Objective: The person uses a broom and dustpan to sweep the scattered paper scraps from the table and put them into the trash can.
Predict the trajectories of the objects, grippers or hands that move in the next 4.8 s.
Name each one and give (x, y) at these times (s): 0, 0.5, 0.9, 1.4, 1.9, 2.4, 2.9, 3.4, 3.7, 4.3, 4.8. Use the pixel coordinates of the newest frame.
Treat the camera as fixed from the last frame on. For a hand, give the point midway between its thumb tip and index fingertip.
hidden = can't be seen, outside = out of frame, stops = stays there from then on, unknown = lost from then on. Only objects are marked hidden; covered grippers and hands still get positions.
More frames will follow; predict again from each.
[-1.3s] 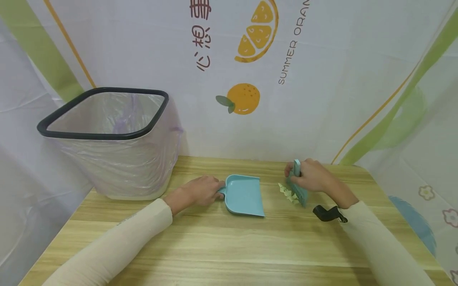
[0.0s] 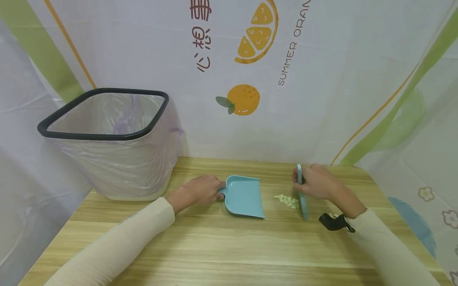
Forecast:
light blue hand broom: (302, 193) (289, 189) (292, 190) (287, 189) (291, 187) (282, 189) (270, 188) (261, 186) (269, 184) (257, 185) (267, 182)
bunch of yellow paper scraps: (288, 201) (277, 199) (274, 197) (274, 197) (274, 197) (271, 196) (260, 195) (249, 193) stops
right hand: (292, 184) (279, 181) (284, 181) (282, 178) (284, 178) (273, 180) (259, 179) (253, 177) (262, 175) (249, 177) (259, 173)

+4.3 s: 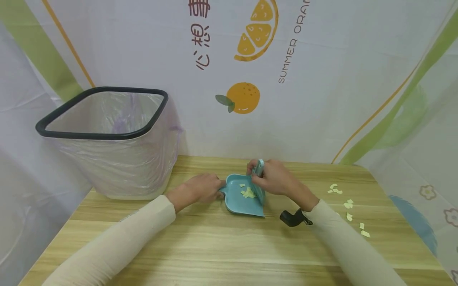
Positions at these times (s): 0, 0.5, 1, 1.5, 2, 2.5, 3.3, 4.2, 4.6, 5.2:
light blue dustpan: (242, 195) (242, 195) (242, 195) (242, 195) (242, 196) (243, 194) (243, 191) (241, 175) (238, 165) (231, 139)
light blue hand broom: (257, 184) (267, 181) (260, 184) (262, 182) (274, 187) stops
bunch of yellow paper scraps: (248, 192) (248, 192) (248, 192) (248, 192) (248, 192) (248, 192) (246, 188) (244, 173) (244, 163) (238, 137)
left hand: (218, 195) (218, 195) (218, 195) (218, 195) (218, 195) (219, 194) (220, 188) (212, 177) (209, 167) (195, 142)
right hand: (249, 176) (259, 172) (251, 176) (255, 172) (268, 176) stops

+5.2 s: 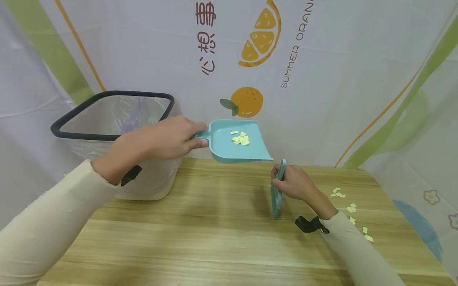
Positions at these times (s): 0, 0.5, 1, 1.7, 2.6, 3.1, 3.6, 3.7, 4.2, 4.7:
light blue dustpan: (235, 141) (206, 123) (159, 109) (120, 108) (120, 99) (114, 92) (109, 90) (111, 92) (136, 96) (183, 106)
bunch of yellow paper scraps: (241, 139) (213, 120) (167, 106) (127, 108) (136, 124) hidden hidden hidden hidden hidden
left hand: (200, 144) (174, 128) (127, 113) (83, 114) (74, 101) (70, 103) (69, 104) (69, 106) (93, 112) (142, 120)

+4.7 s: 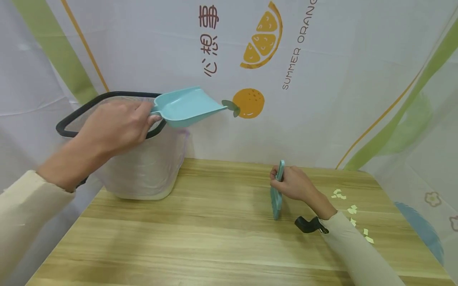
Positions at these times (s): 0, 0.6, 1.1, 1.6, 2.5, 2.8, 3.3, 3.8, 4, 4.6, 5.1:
light blue dustpan: (185, 106) (226, 133) (240, 158) (247, 179) (247, 191) (245, 198) (246, 202) stops
left hand: (145, 120) (189, 140) (206, 161) (216, 180) (218, 192) (218, 197) stops

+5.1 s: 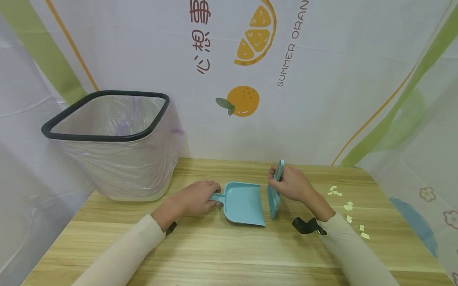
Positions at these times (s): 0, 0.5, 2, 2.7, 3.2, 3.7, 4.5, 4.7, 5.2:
light blue hand broom: (275, 192) (274, 192) (284, 190) (333, 184) (369, 192) (354, 191) (331, 190) (328, 192) (350, 193)
bunch of yellow paper scraps: (344, 203) (344, 203) (344, 203) (344, 203) (344, 203) (344, 203) (326, 205) (320, 206) (320, 208)
right hand: (268, 180) (268, 180) (280, 177) (328, 175) (363, 183) unknown

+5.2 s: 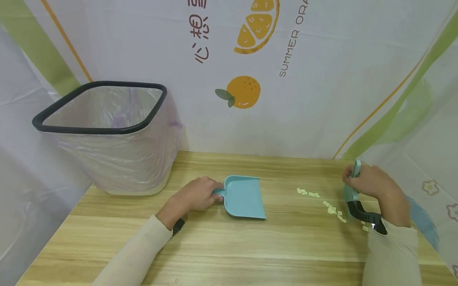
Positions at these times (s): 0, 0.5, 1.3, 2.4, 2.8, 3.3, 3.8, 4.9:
light blue hand broom: (352, 187) (335, 186) (315, 180) (311, 188) (295, 183) (304, 181) (295, 184) (291, 187)
bunch of yellow paper scraps: (321, 202) (317, 199) (302, 199) (298, 199) (283, 194) (279, 194) stops
right hand: (343, 180) (326, 175) (303, 176) (306, 179) (292, 173) (292, 173) (284, 180) (282, 174)

